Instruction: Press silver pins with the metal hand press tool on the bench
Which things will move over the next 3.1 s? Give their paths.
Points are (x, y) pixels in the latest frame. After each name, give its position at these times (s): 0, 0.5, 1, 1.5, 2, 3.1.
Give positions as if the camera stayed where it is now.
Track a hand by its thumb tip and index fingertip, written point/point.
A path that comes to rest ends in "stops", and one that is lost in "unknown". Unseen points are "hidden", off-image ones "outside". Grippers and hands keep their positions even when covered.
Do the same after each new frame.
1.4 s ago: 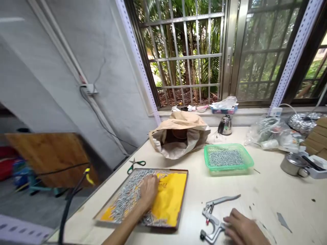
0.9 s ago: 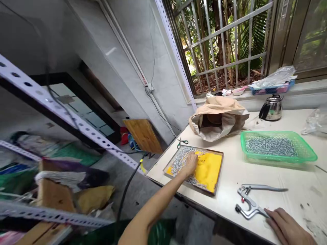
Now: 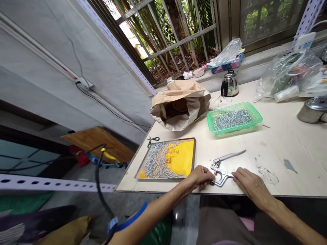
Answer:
metal hand press pliers: (223, 173) (222, 176) (223, 178) (222, 177) (234, 173) (224, 165)
small silver pin: (214, 178) (215, 182) (215, 185) (214, 186) hidden hidden
left hand: (215, 177)/(211, 180) (219, 185)/(213, 185) (220, 187)/(214, 187) (216, 185)/(212, 189) (236, 183)/(234, 161) (239, 173)/(238, 162)
right hand: (236, 175)/(233, 179) (235, 177)/(235, 181) (235, 182)/(231, 169) (236, 181)/(230, 162) (244, 184)/(233, 167) (241, 172)/(238, 159)

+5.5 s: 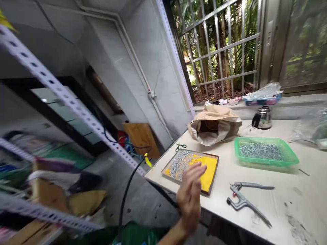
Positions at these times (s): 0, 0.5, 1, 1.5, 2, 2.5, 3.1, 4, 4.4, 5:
metal hand press pliers: (243, 198) (243, 198) (243, 198) (243, 198) (243, 200) (244, 202) (243, 210) (242, 209) (242, 209) (254, 210)
small silver pin: hidden hidden hidden (219, 176) (234, 201) (234, 205) (234, 215) (234, 216) (233, 216) hidden
left hand: (196, 185)/(198, 176) (197, 157)/(198, 160) (194, 163)/(196, 165) (216, 177)/(217, 178) (237, 199)/(231, 204) (239, 206)/(228, 206) (240, 216)/(231, 215) (239, 214)/(230, 218) (233, 202)/(227, 211) (254, 218)/(255, 194)

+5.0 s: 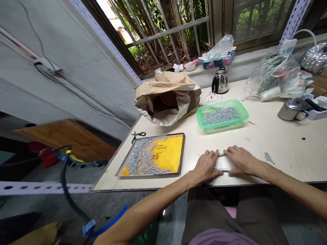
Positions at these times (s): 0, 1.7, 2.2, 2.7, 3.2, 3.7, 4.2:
metal hand press pliers: (220, 165) (216, 160) stops
small silver pin: hidden hidden hidden (163, 143) (210, 164) (210, 166) (210, 170)
left hand: (220, 172)/(219, 154) (245, 181)/(240, 162) (154, 144)/(157, 147) (162, 143)/(165, 145) (212, 161)/(209, 165) (212, 163)/(208, 167) (212, 167)/(210, 170)
right hand: (231, 173)/(225, 155) (200, 143)/(198, 145) (226, 130)/(220, 120) unknown

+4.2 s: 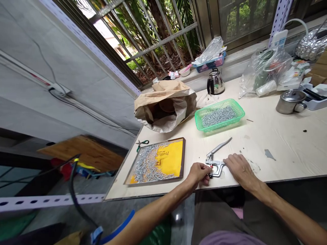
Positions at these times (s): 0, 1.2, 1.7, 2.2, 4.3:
metal hand press pliers: (218, 163) (219, 165) (226, 163) (228, 163) (207, 168)
left hand: (213, 169)/(212, 172) (212, 170)/(211, 175) (226, 170)/(225, 155) (231, 165)/(227, 164) (164, 146)/(168, 145)
right hand: (229, 162)/(226, 164) (230, 167)/(227, 153) (233, 170)/(229, 155) (235, 163)/(235, 164) unknown

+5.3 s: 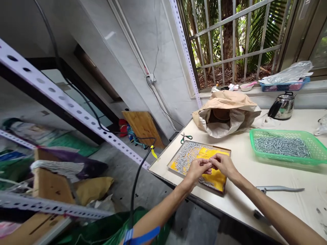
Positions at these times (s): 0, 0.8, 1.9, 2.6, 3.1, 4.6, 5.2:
metal hand press pliers: (264, 201) (271, 208) (275, 209) (275, 211) (280, 215) (276, 218) (289, 220)
small silver pin: (210, 162) (254, 201) (258, 212) (259, 215) (262, 217) (258, 222) hidden
left hand: (215, 163)/(211, 163) (258, 203)/(255, 206) (270, 218)/(255, 213) (267, 213)/(257, 213) (272, 215)/(256, 218) (266, 218)/(253, 219) (290, 236)/(287, 208)
right hand: (209, 157)/(210, 164) (291, 222)/(284, 221) (300, 227)/(294, 233) (300, 231)/(294, 234) (304, 231)/(292, 234) (295, 235)/(283, 199) (308, 242)/(299, 212)

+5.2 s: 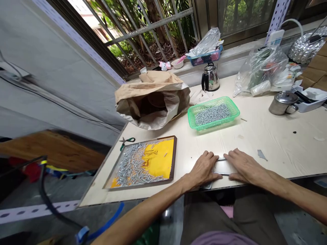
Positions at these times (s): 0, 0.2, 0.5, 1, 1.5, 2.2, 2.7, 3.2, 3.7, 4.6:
metal hand press pliers: (219, 168) (219, 166) (217, 164) (206, 168) (205, 164) (204, 169) (205, 169) (207, 170) (205, 173) (206, 173)
small silver pin: hidden hidden hidden hidden hidden hidden hidden (196, 174) (198, 182) (198, 183)
left hand: (221, 177)/(219, 160) (221, 172)/(218, 166) (221, 171)/(219, 159) (240, 191)/(234, 173) (230, 198)/(225, 187) (167, 153)/(169, 155) (166, 155)/(169, 157) (199, 171)/(195, 175) (205, 181)/(197, 185) (206, 179)/(196, 186)
right hand: (231, 174)/(224, 159) (227, 167)/(227, 168) (228, 169)/(224, 155) (214, 150)/(212, 151) (197, 167)/(198, 171) (214, 156)/(214, 156) (215, 169)/(214, 173) (219, 167)/(217, 174) (217, 172)/(216, 178) (219, 174)/(214, 159)

